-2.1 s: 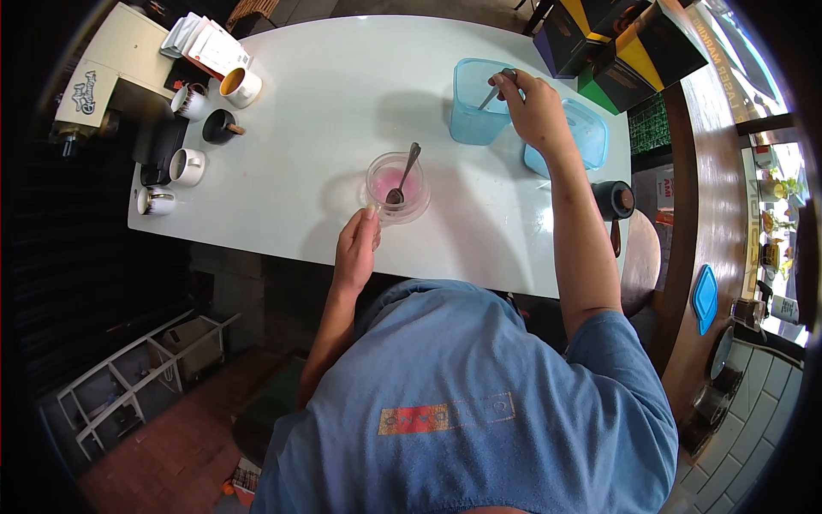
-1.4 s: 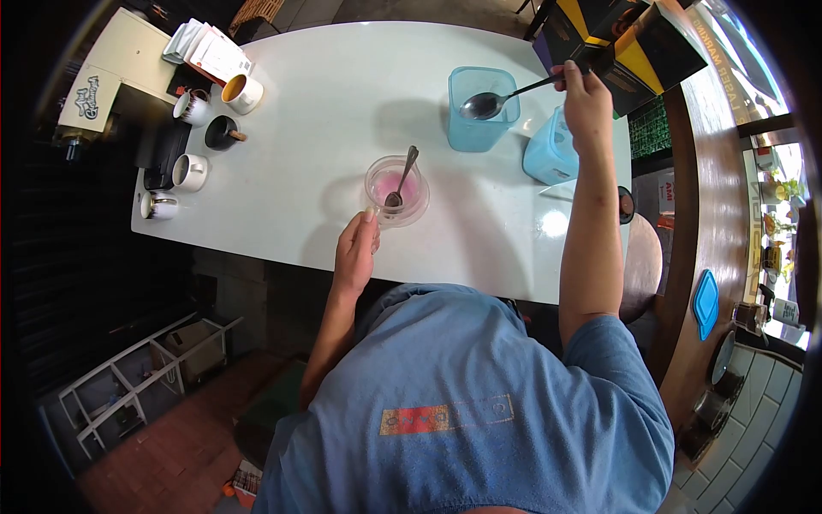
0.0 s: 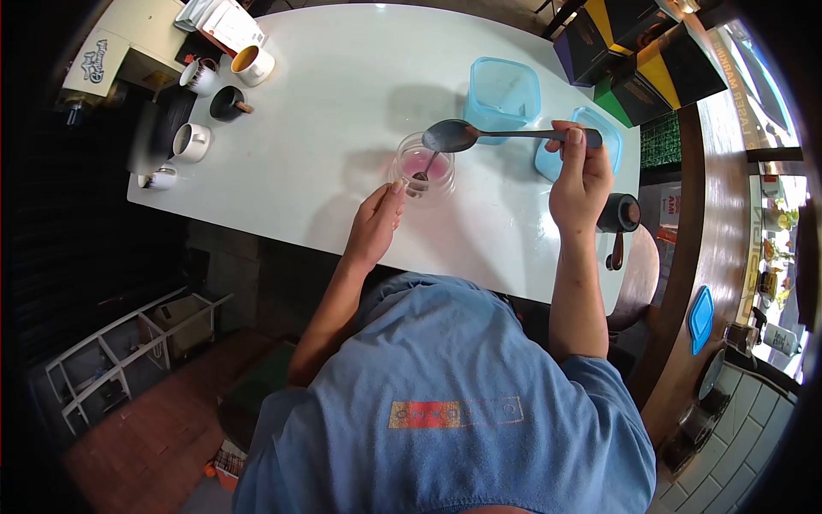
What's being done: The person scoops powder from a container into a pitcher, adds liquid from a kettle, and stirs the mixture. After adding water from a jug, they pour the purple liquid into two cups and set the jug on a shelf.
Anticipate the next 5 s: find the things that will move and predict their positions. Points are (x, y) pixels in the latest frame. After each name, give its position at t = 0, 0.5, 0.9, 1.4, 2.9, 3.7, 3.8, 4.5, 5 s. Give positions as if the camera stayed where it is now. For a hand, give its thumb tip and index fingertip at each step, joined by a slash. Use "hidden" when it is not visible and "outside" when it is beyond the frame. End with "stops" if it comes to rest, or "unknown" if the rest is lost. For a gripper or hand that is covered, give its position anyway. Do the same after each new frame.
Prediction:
large metal spoon: (501, 134) (513, 129) (547, 105) (523, 110) (525, 93) stops
small metal spoon: (429, 163) (429, 163) (429, 163) (442, 180) (566, 233) stops
small clear pitcher: (424, 167) (421, 170) (419, 173) (429, 185) (544, 232) stops
black gooseneck kettle: (618, 213) (618, 213) (618, 213) (618, 213) (643, 231) (648, 236) (648, 237) (644, 239) (642, 241)
right hand: (575, 130)/(557, 122) (589, 123)/(568, 120) (587, 136)/(585, 127) (529, 98)/(535, 91) (633, 254)/(618, 251) (636, 281)/(634, 264) (636, 281)/(634, 265) (632, 283)/(631, 268) (632, 287)/(632, 271)

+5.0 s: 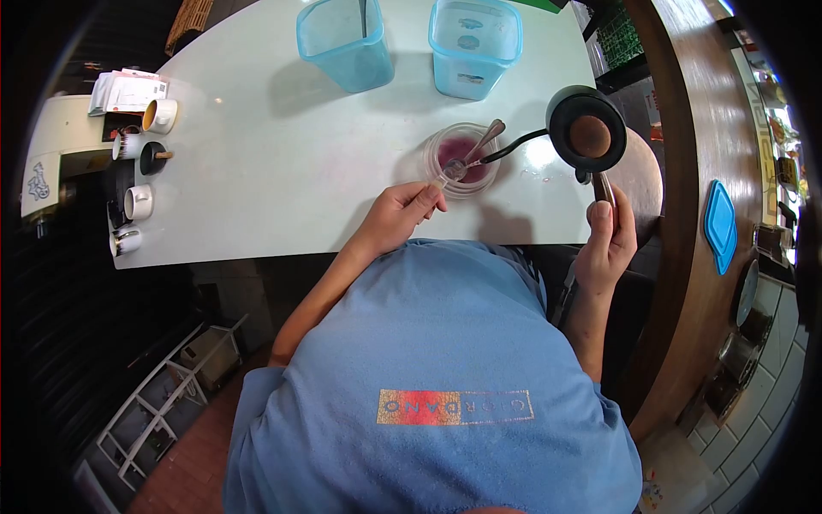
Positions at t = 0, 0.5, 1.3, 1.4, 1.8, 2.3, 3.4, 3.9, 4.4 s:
black gooseneck kettle: (586, 127) (591, 121) (574, 129) (576, 132) (596, 131) (599, 119) (603, 127) (605, 124) (586, 127)
right hand: (602, 200)/(599, 179) (604, 194)/(602, 173) (593, 200)/(592, 178) (594, 203)/(594, 181) (610, 201)/(610, 181) (612, 191)/(610, 171) (613, 200)/(612, 181) (616, 196)/(610, 177) (612, 168)/(593, 159)

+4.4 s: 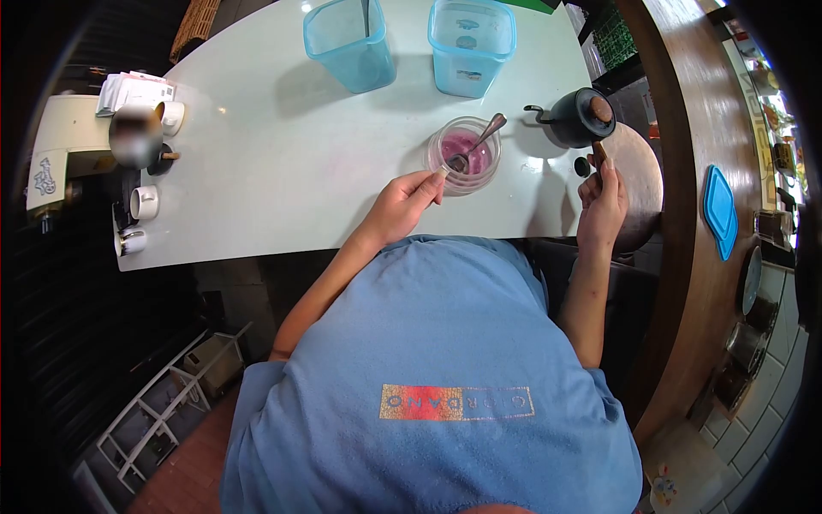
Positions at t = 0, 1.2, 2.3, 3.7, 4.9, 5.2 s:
small metal spoon: (478, 141) (479, 142) (476, 134) (466, 139) (462, 146) (475, 133)
black gooseneck kettle: (582, 118) (568, 107) stops
right hand: (610, 157)/(591, 149) (487, 122)/(494, 108) (483, 135)/(482, 123) (480, 143)/(476, 130) (476, 139)/(468, 127) (486, 137)/(477, 124)

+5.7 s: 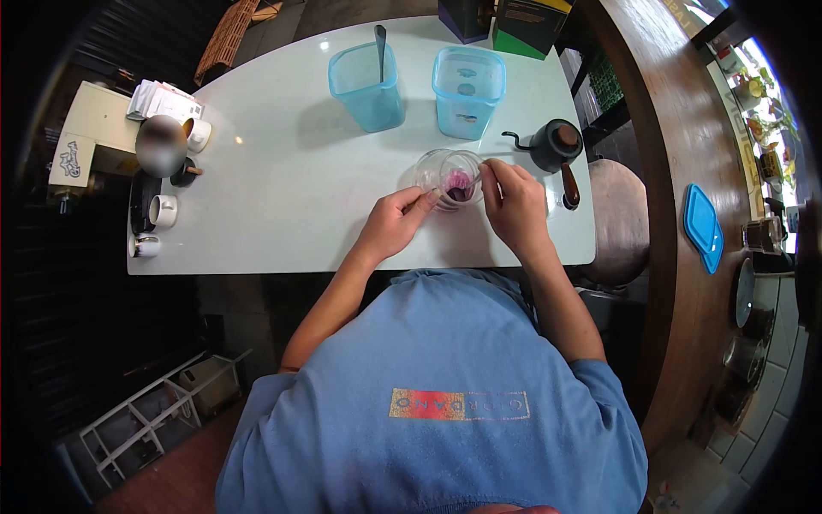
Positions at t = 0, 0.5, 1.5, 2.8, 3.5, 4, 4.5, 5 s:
small metal spoon: (473, 181) (473, 179) (479, 184) (477, 188) (478, 189) (483, 184) (501, 182) (489, 192)
right hand: (485, 170)/(486, 166) (478, 171)/(476, 165) (489, 167)/(492, 167) (485, 178)/(485, 169) (487, 183)/(486, 175) (508, 210)/(511, 198) (527, 221)/(528, 210) (524, 223)/(523, 212)

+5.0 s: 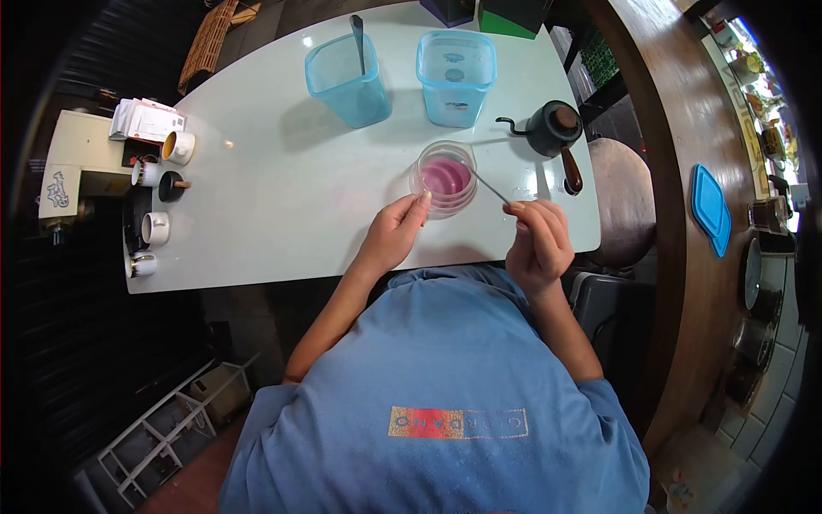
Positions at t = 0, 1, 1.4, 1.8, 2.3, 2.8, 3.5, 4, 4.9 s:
small metal spoon: (488, 186) (547, 195) (534, 191) (534, 188) (539, 195) stops
small clear pitcher: (444, 179) (451, 177) (451, 176) (451, 176) (458, 198) (466, 283) (588, 436) (599, 472) (593, 477)
left hand: (426, 194)/(421, 220) (429, 196)/(425, 222) (429, 195)/(428, 219) (427, 190)/(421, 212) (423, 201)/(412, 221) (430, 276)/(411, 290) (567, 432)/(545, 433) (584, 477)/(565, 480) (577, 481)/(561, 483)
right hand: (528, 219)/(526, 207) (566, 222)/(566, 213) (549, 221)/(554, 215) (547, 223)/(553, 216) (556, 262)/(570, 252) (517, 389)/(531, 388) outside outside outside

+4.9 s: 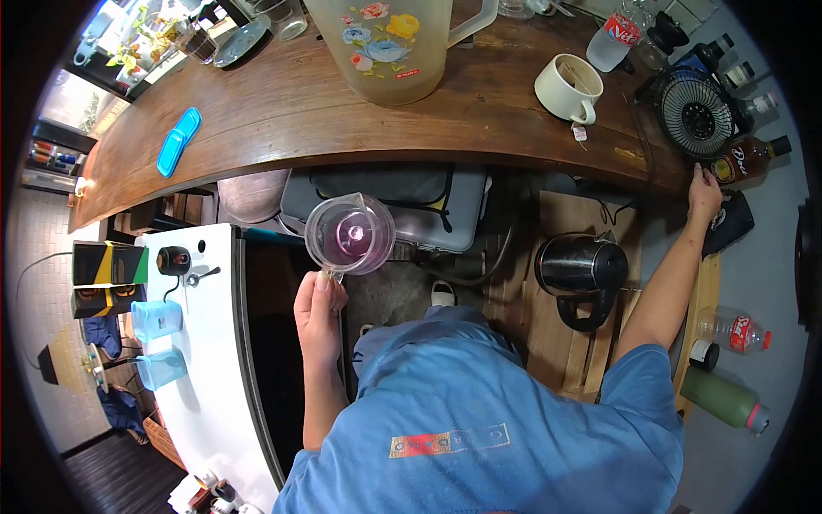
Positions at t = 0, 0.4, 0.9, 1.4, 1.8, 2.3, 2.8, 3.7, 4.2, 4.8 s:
small clear pitcher: (349, 234) (354, 230) (339, 222) (254, 180) (232, 127) (269, 110) (291, 105) (306, 97) stops
large plastic jug with flower print: (385, 39) (385, 39) (385, 39) (385, 39) (385, 39) (385, 7) outside outside outside outside
left hand: (320, 273)/(330, 292) (324, 270)/(340, 283) (307, 261)/(323, 276) (218, 222)/(236, 239) (207, 156)/(220, 170) (241, 127)/(252, 141) (259, 113)/(270, 134) (274, 101)/(274, 118) stops
right hand: (699, 161)/(702, 166) (698, 162)/(701, 171) (695, 167)/(700, 177) (676, 141)/(678, 148) outside outside outside outside outside outside

